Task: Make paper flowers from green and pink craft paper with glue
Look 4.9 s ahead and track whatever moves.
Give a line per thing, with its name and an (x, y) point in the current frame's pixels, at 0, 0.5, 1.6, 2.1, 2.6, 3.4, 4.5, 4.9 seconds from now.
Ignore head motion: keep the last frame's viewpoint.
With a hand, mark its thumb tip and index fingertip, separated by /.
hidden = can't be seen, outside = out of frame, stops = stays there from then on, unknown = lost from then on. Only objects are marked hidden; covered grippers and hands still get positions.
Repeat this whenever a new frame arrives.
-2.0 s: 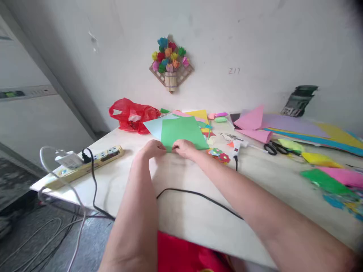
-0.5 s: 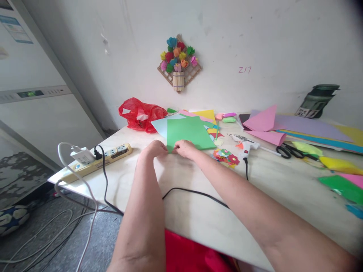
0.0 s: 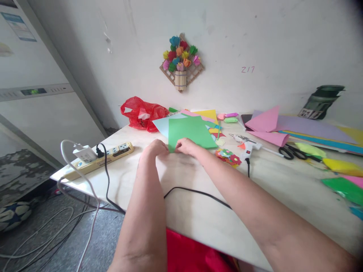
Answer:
left hand: (167, 154)/(168, 152) (177, 146)/(168, 137) (176, 151)/(167, 138) (175, 150)/(166, 138) (178, 147)/(168, 136) (183, 150)/(172, 136) (191, 147)/(190, 136) (191, 147)/(190, 138)
right hand: (176, 152)/(176, 150) (176, 152)/(176, 151) (186, 151)/(184, 151) (185, 153)/(188, 150) (184, 154)/(187, 150) (191, 151)/(192, 150) (193, 151)/(195, 149) (201, 150)/(201, 148)

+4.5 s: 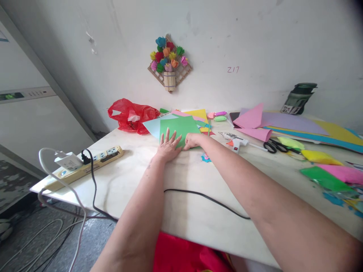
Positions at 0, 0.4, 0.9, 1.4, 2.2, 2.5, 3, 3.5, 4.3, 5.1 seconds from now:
left hand: (182, 147)/(181, 136) (182, 148)/(181, 138) (182, 148)/(181, 139) (185, 147)/(179, 138) (190, 149)/(189, 149) (190, 149)/(188, 149) (190, 148)/(189, 149) (190, 148)/(188, 149) (187, 149)/(186, 149) (187, 151)/(187, 151)
right hand: (184, 151)/(186, 148) (192, 150)/(192, 148) (194, 149)/(193, 148) (194, 149)/(194, 148) (196, 150)/(194, 149) (200, 148)/(197, 147) (200, 148)/(197, 148) (196, 148)/(194, 147) (197, 147)/(193, 148) (193, 150)/(192, 149)

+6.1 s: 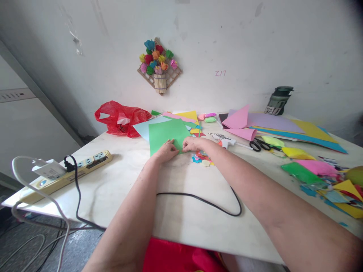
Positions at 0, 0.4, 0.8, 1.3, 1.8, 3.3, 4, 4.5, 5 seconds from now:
left hand: (178, 152)/(177, 155) (178, 153)/(177, 151) (179, 152)/(180, 141) (182, 150)/(182, 142) (181, 151)/(186, 140) unknown

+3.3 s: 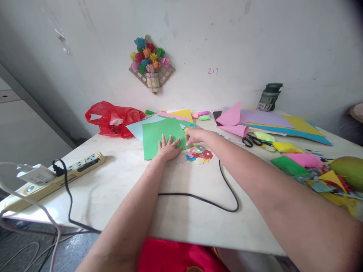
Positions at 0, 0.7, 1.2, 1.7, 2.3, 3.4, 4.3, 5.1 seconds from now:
green paper sheet: (163, 137) (162, 136) (161, 137) (160, 137) (160, 132) (168, 130) (170, 130) (166, 131)
right hand: (186, 146)/(187, 141) (184, 148)/(184, 151) (183, 148)/(183, 150) (181, 147)/(182, 150) (181, 140)/(182, 143) (180, 134)/(182, 137) (181, 137)/(182, 138) (171, 146)/(171, 144)

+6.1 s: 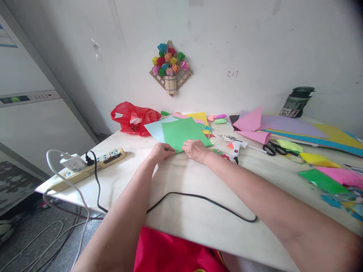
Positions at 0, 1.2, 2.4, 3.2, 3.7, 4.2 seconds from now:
left hand: (175, 153)/(174, 152) (171, 155)/(169, 155) (167, 156)/(167, 157) (165, 155)/(163, 155) stops
right hand: (185, 150)/(186, 153) (179, 152)/(179, 153) (175, 154)/(175, 154) (173, 154)/(173, 154) (171, 154)/(171, 155) (169, 156)/(169, 155)

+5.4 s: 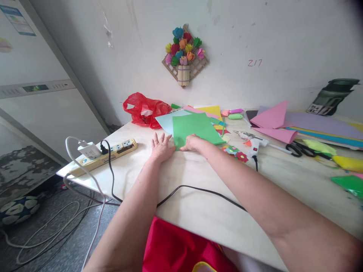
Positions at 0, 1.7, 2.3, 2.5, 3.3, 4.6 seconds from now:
left hand: (176, 147)/(172, 136) (185, 146)/(182, 136) stops

